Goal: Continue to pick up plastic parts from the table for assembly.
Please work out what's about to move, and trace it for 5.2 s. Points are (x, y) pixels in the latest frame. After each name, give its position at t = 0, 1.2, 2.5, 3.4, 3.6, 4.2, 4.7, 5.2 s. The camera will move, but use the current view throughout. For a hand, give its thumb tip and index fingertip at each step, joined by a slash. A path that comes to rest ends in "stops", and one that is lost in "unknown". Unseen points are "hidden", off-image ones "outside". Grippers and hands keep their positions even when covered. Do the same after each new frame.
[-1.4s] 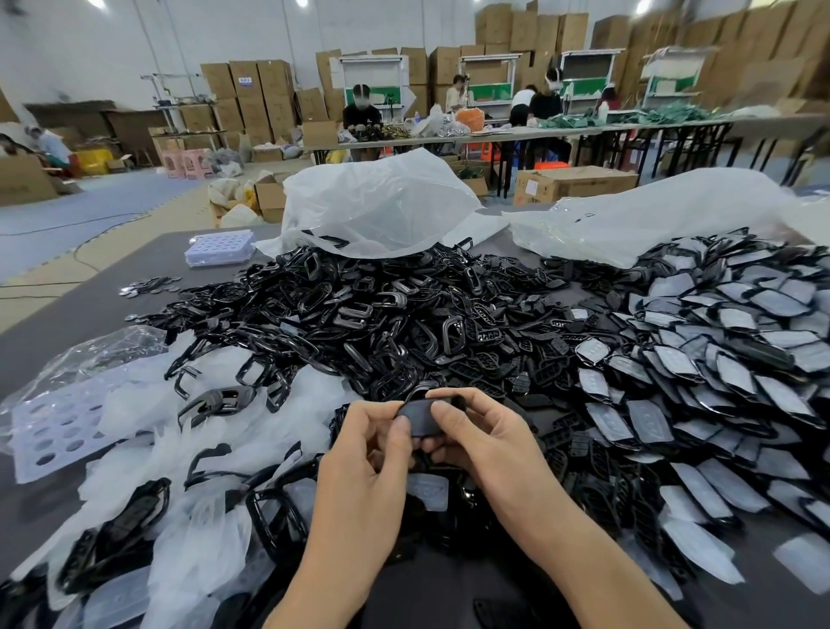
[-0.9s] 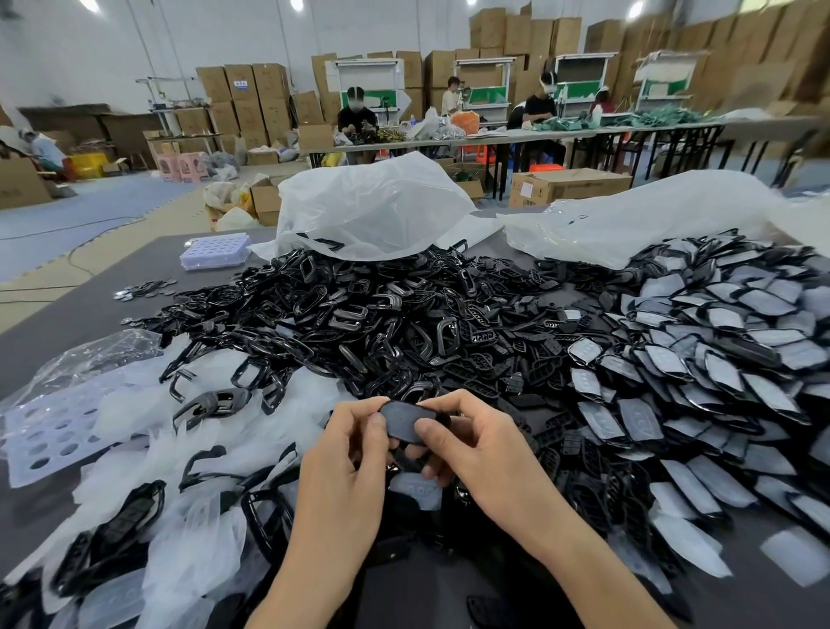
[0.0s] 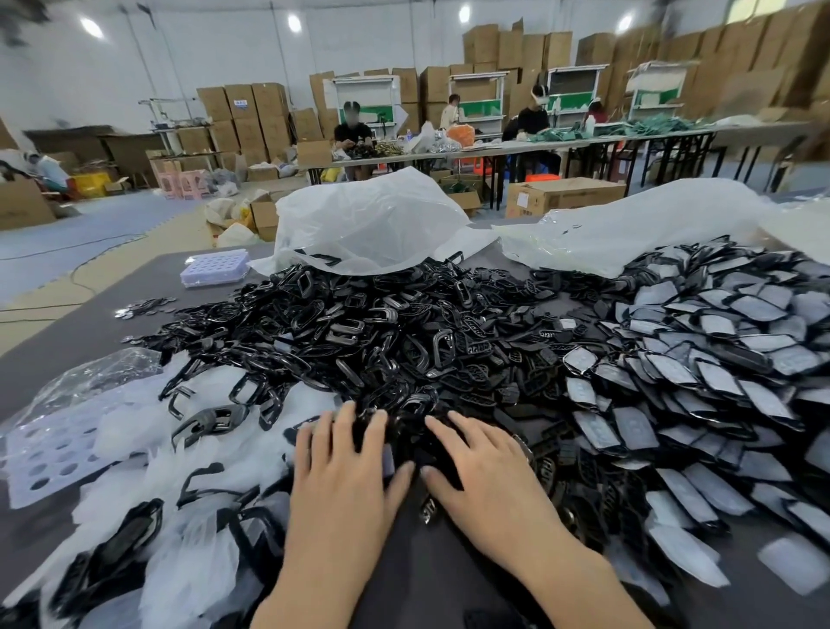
black plastic key fob frame: hidden (412, 428) (441, 430) (408, 437) (408, 440) (435, 421) stops
left hand: (404, 467)/(377, 427) (408, 447)/(419, 422) (379, 429)/(386, 406) (393, 437)/(396, 404) (396, 441)/(399, 409) (322, 450)/(317, 440) (289, 450)/(292, 418) (301, 427)/(298, 430)
right hand: (423, 458)/(425, 404) (422, 430)/(418, 430) (440, 419)/(422, 413) (425, 431)/(402, 420) (424, 431)/(400, 420) (436, 420)/(434, 409) stops

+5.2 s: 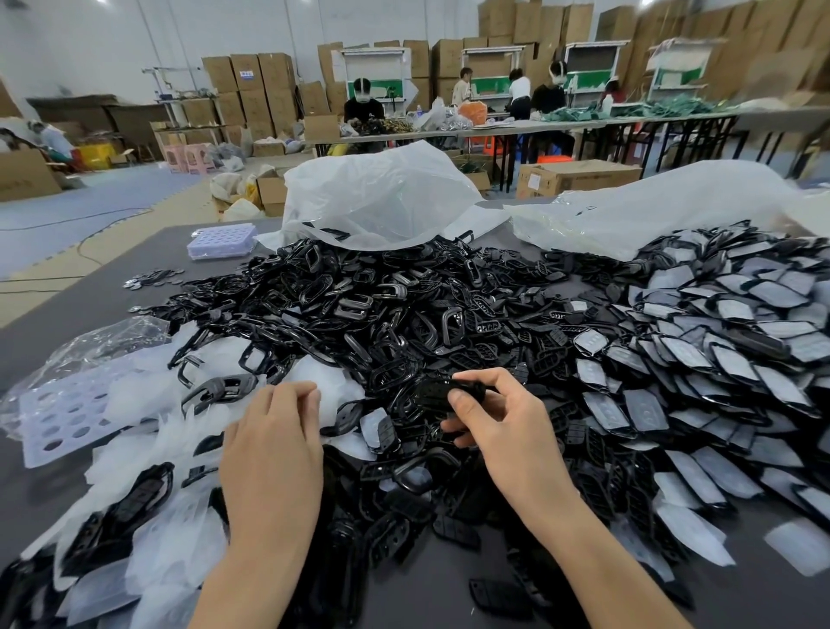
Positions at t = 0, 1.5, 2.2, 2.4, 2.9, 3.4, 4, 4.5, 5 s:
black plastic key fob frame: (449, 393) (434, 396) (430, 395) (444, 383) (438, 388) (436, 388) (430, 390) (435, 406) (417, 406)
translucent silicone pad: hidden (353, 406) (365, 420) (350, 415) (389, 402) (410, 422) (422, 416) (422, 411) (414, 406)
left hand: (312, 397)/(309, 400) (363, 394)/(358, 380) (400, 406)/(400, 407) (376, 389)/(384, 387) (386, 406)/(393, 374) (402, 404)/(409, 410) (411, 409)/(414, 406) (403, 400)/(401, 401) (397, 401)/(394, 399)
right hand: (452, 392)/(450, 381) (435, 397)/(432, 385) (436, 392)/(426, 379) (450, 381)/(444, 369) (445, 384)/(434, 372) (445, 391)/(431, 377) (433, 403)/(440, 395) (425, 405)/(431, 398) (428, 397)/(421, 387)

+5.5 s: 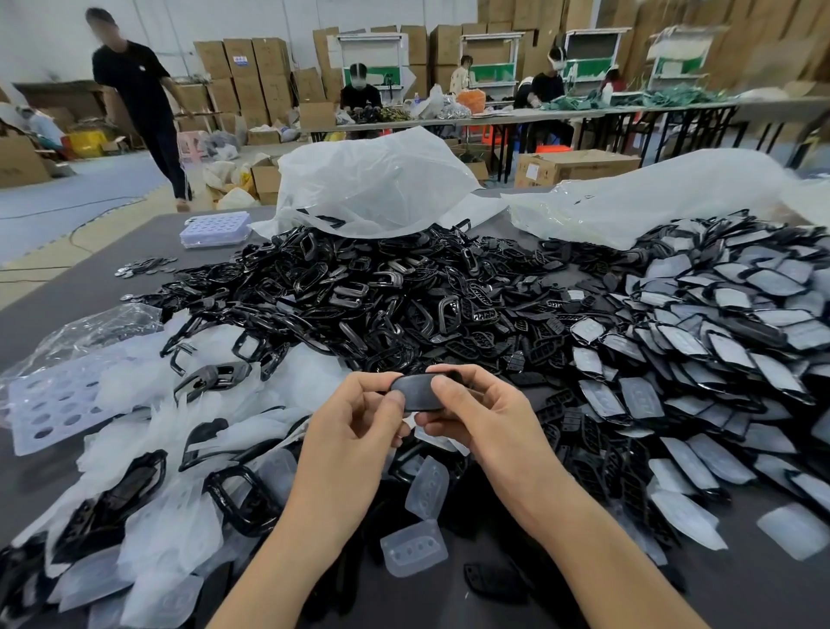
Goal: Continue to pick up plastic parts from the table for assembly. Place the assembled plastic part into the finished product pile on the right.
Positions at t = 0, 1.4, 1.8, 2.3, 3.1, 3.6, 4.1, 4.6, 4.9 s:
black plastic key fob frame: (423, 390) (462, 398) (427, 415) (557, 316) hidden hidden hidden hidden hidden
translucent silicone pad: (418, 392) (462, 400) (427, 418) (557, 316) hidden hidden hidden hidden hidden
left hand: (398, 393)/(408, 390) (449, 461)/(484, 428) (411, 397)/(420, 394) (374, 391)/(390, 367) (351, 409)/(340, 414) (346, 394)/(342, 408) (369, 416)/(368, 411) (379, 412)/(378, 393) (377, 422)/(378, 395)
right hand: (430, 381)/(421, 375) (445, 380)/(476, 396) (416, 392)/(411, 398) (556, 332)/(559, 301) (422, 398)/(415, 369) (447, 385)/(439, 383) (479, 356)/(477, 339) (488, 356)/(489, 336) (487, 357)/(486, 338)

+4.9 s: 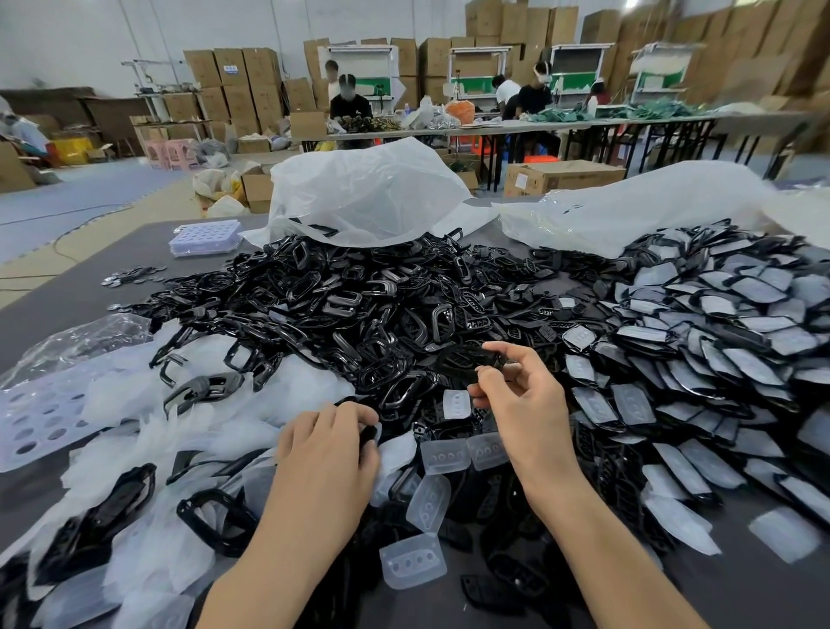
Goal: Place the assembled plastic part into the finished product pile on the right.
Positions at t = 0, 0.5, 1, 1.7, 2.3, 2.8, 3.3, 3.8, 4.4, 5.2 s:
black plastic key fob frame: (471, 362) (449, 372) (414, 395) (402, 405) (466, 367) (468, 367) (445, 368) (430, 372) (420, 390) (419, 396)
black plastic button insert: (367, 434) (388, 403) (406, 398) (402, 405) (462, 367) (464, 367) (444, 366) (427, 370) hidden hidden
translucent silicone pad: (445, 455) (445, 455) (445, 455) (445, 455) (445, 455) (452, 448) (429, 423) (404, 425) (415, 410) (414, 396)
left hand: (372, 432)/(373, 404) (395, 402)/(407, 392) (391, 403)/(398, 395) (390, 405)/(391, 390) (407, 444)/(408, 440) (435, 464)/(431, 460) (418, 426)/(415, 417) (415, 416)/(425, 418) (400, 402)/(403, 407) (392, 405)/(401, 394)
right hand: (482, 365)/(481, 346) (459, 378)/(456, 356) (424, 393)/(414, 377) (419, 395)/(402, 379) (470, 363)/(470, 353) (471, 363)/(470, 354) (449, 371)/(439, 357) (440, 374)/(429, 362) (418, 395)/(422, 387) (424, 390)/(416, 378)

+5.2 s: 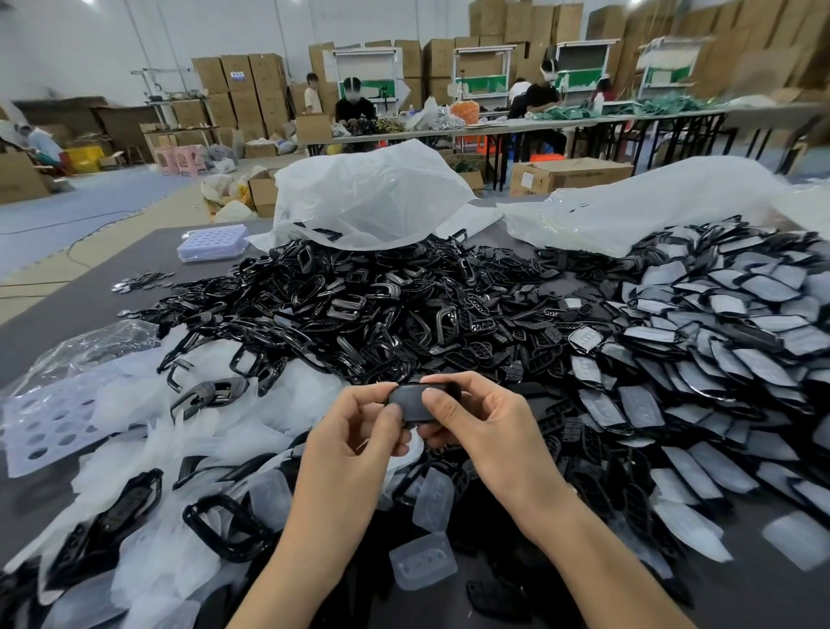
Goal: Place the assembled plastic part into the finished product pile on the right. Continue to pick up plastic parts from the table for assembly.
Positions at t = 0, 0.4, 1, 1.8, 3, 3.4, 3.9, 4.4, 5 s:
black plastic key fob frame: (421, 401) (423, 402) (442, 429) (454, 416) hidden hidden hidden hidden hidden
translucent silicone pad: (415, 402) (418, 404) (442, 434) (453, 419) hidden hidden hidden hidden hidden
black plastic key fob frame: hidden hidden hidden hidden hidden hidden hidden (512, 364) (495, 359)
left hand: (395, 410)/(404, 398) (399, 412)/(404, 407) (412, 420)/(435, 399) (410, 420)/(421, 398) (451, 480)/(428, 426) (402, 471)/(419, 440) (407, 445)/(423, 436) (360, 416)/(364, 377) (434, 475)/(421, 452)
right hand: (426, 394)/(419, 382) (431, 393)/(414, 387) (420, 411)/(432, 415) (436, 392)/(458, 405) (461, 402)/(456, 369) (454, 415)/(453, 366) (448, 408)/(440, 399) (510, 360)/(506, 343) (507, 363)/(504, 344)

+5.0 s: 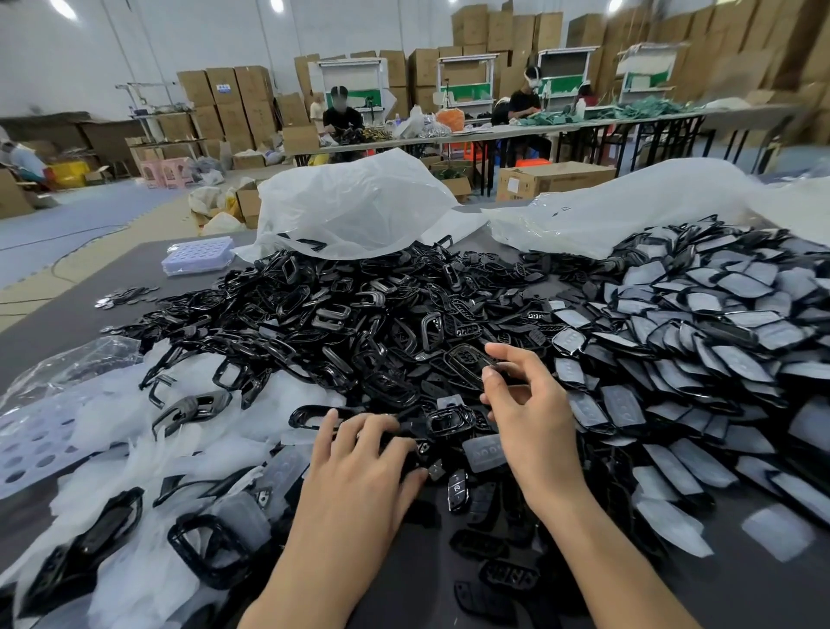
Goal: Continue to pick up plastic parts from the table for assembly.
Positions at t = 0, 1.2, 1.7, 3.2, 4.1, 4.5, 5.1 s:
black plastic key fob frame: (475, 364) (418, 394) (410, 412) (507, 358) (446, 378) (435, 384) (438, 393)
black plastic button insert: hidden (368, 411) (399, 422) (503, 355) (445, 376) (434, 383) (434, 393)
translucent silicone pad: hidden hidden hidden (323, 422) (429, 419) (407, 422) (424, 427)
left hand: (419, 482)/(405, 459) (340, 398)/(368, 404) (379, 424)/(393, 415) (336, 452)/(348, 418) (414, 412)/(428, 440) (415, 412)/(426, 407) (405, 414)/(413, 405)
right hand: (487, 368)/(483, 349) (434, 395)/(426, 378) (426, 398)/(421, 389) (510, 351)/(509, 345) (445, 378)/(432, 372) (437, 382)/(426, 374) (429, 398)/(425, 380)

